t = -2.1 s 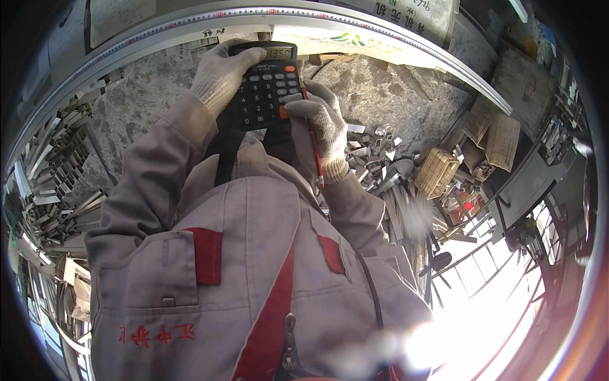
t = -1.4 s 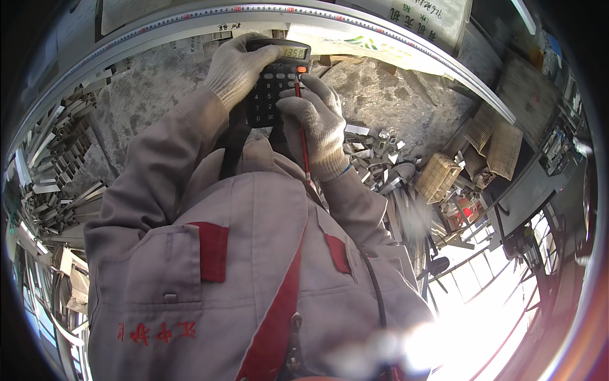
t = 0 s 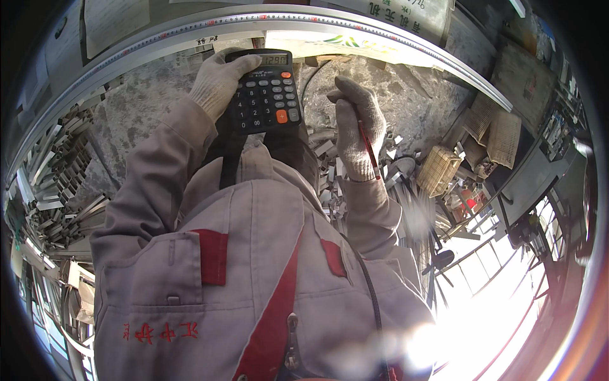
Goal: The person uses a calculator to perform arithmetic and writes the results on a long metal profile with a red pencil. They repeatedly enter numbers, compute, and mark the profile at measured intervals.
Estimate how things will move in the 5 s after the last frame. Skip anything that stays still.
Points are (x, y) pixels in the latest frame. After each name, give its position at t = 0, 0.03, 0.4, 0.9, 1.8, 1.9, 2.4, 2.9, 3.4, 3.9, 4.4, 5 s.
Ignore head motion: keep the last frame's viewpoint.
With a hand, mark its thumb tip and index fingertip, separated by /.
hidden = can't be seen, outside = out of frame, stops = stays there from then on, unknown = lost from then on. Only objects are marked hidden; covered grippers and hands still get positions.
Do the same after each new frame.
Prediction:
black calculator: (264, 90) (265, 90) (277, 84) (285, 79) (292, 74) (293, 74) (295, 91) stops
red pencil: (366, 141) (371, 137) (401, 79) (384, 33) (362, 8) (361, 9) (362, 11) (361, 11) (362, 11) (362, 12) (363, 13) (373, 27)
left hand: (259, 58)/(257, 55) (260, 58)/(258, 54) (270, 52)/(271, 50) (278, 46)/(272, 46) (283, 43)/(278, 42) (285, 43)/(281, 42) (289, 60)/(284, 62) (291, 63)/(284, 65) (289, 66)/(285, 66) (290, 67)/(285, 67) (289, 67)/(283, 67) (282, 66)/(278, 65)
right hand: (339, 104)/(337, 85) (344, 100)/(342, 81) (363, 53)/(358, 44) (349, 25)/(348, 20) (332, 9)/(329, 9) (331, 10)/(327, 9) (331, 10)/(327, 10) (328, 10)/(327, 10) (328, 11)/(327, 11) (329, 11)/(327, 11) (329, 10)/(328, 11) (340, 15)/(337, 12)

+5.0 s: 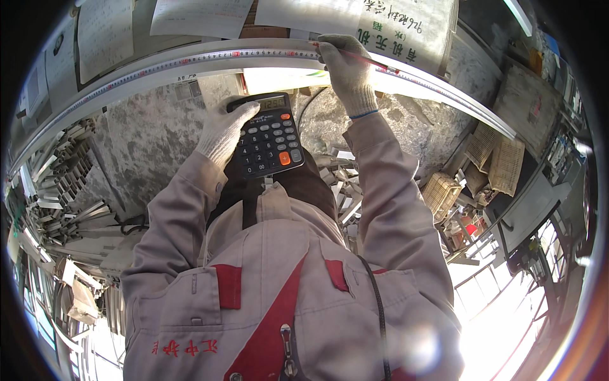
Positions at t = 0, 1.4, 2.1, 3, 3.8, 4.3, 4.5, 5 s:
black calculator: (266, 134) (249, 137) (191, 127) (202, 156) (239, 160) (192, 134) (187, 131) (217, 141)
red pencil: (358, 57) (348, 70) (340, 216) hidden hidden hidden hidden hidden
left hand: (257, 105)/(255, 103) (238, 105)/(236, 101) (174, 99)/(181, 88) (169, 148)/(182, 136) (207, 151)/(218, 136) (165, 117)/(173, 108) (158, 116)/(166, 107) (186, 128)/(193, 116)
right hand: (320, 45)/(319, 41) (313, 61)/(315, 58) (330, 202)/(331, 197) (395, 157)/(396, 151) (410, 178)/(410, 174) (382, 204)/(384, 199) (380, 212)/(383, 206) (413, 187)/(410, 182)

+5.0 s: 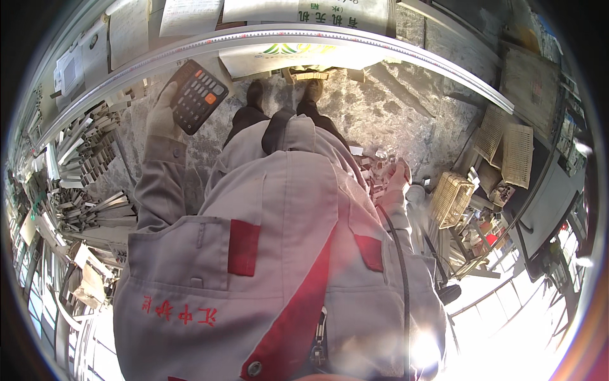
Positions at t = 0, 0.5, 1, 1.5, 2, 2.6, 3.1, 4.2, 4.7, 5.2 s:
black calculator: (194, 97) (202, 116) (203, 110) (205, 102) (206, 101) (220, 103) (213, 105) (210, 105) stops
red pencil: hidden hidden hidden (341, 125) (254, 126) (267, 121) (264, 126) (263, 129) stops
left hand: (172, 85)/(180, 81) (177, 105)/(181, 101) (181, 97)/(185, 94) (189, 83)/(196, 82) (189, 81)/(198, 79) (199, 86)/(212, 86) (194, 88)/(210, 86) (189, 88)/(202, 88) stops
right hand: (399, 162)/(397, 158) (423, 128)/(421, 124) (411, 134)/(410, 128) (321, 101)/(317, 93) (232, 117)/(232, 104) (245, 126)/(245, 109) (246, 126)/(241, 113) (242, 120)/(237, 112) (240, 123)/(236, 115) (240, 125)/(237, 117)

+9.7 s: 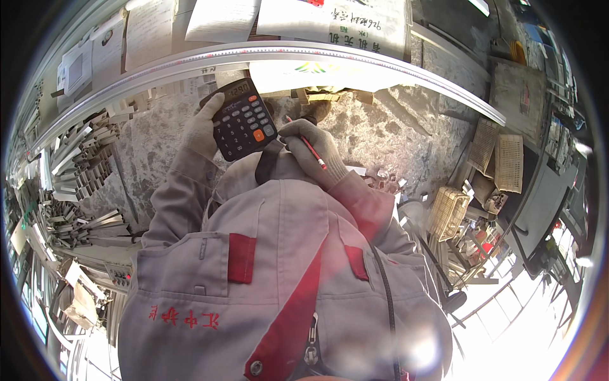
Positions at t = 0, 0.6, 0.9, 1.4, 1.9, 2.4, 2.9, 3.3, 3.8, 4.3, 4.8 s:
black calculator: (240, 119) (249, 119) (253, 118) (253, 117) (251, 117) (253, 118) (248, 121) (242, 121) (234, 117) (224, 114) (232, 108)
red pencil: (308, 145) (313, 146) (315, 145) (316, 143) (314, 141) (309, 140) (305, 145) (297, 152) (291, 156) (297, 161) (372, 156)
left hand: (220, 94)/(225, 95) (230, 93)/(234, 93) (236, 91)/(240, 91) (236, 91)/(242, 89) (232, 92)/(238, 91) (233, 93)/(241, 94) (231, 96)/(239, 95) (224, 97)/(230, 96) (212, 94)/(219, 91) (203, 91)/(216, 88) (212, 84)/(232, 79)
right hand: (290, 138)/(285, 134) (296, 141)/(292, 133) (298, 140)/(294, 132) (299, 138)/(294, 129) (297, 137)/(292, 127) (297, 139)/(289, 128) (294, 140)/(286, 131) (287, 148)/(280, 138) (280, 150)/(273, 138) (286, 157)/(282, 137) (364, 147)/(362, 137)

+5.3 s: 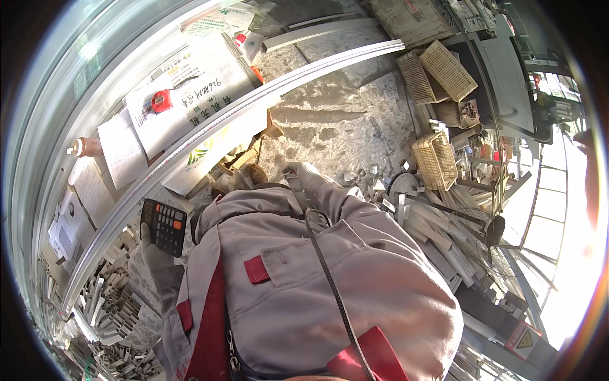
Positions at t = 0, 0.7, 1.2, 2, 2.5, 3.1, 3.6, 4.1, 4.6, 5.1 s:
black calculator: (164, 228) hidden hidden (164, 242) (164, 239) (170, 245) (178, 244) stops
right hand: (286, 177)/(283, 173) (302, 162)/(299, 158) (303, 163)/(300, 159) (295, 164)/(292, 160) (297, 160)/(295, 158) (299, 161)/(298, 164) stops

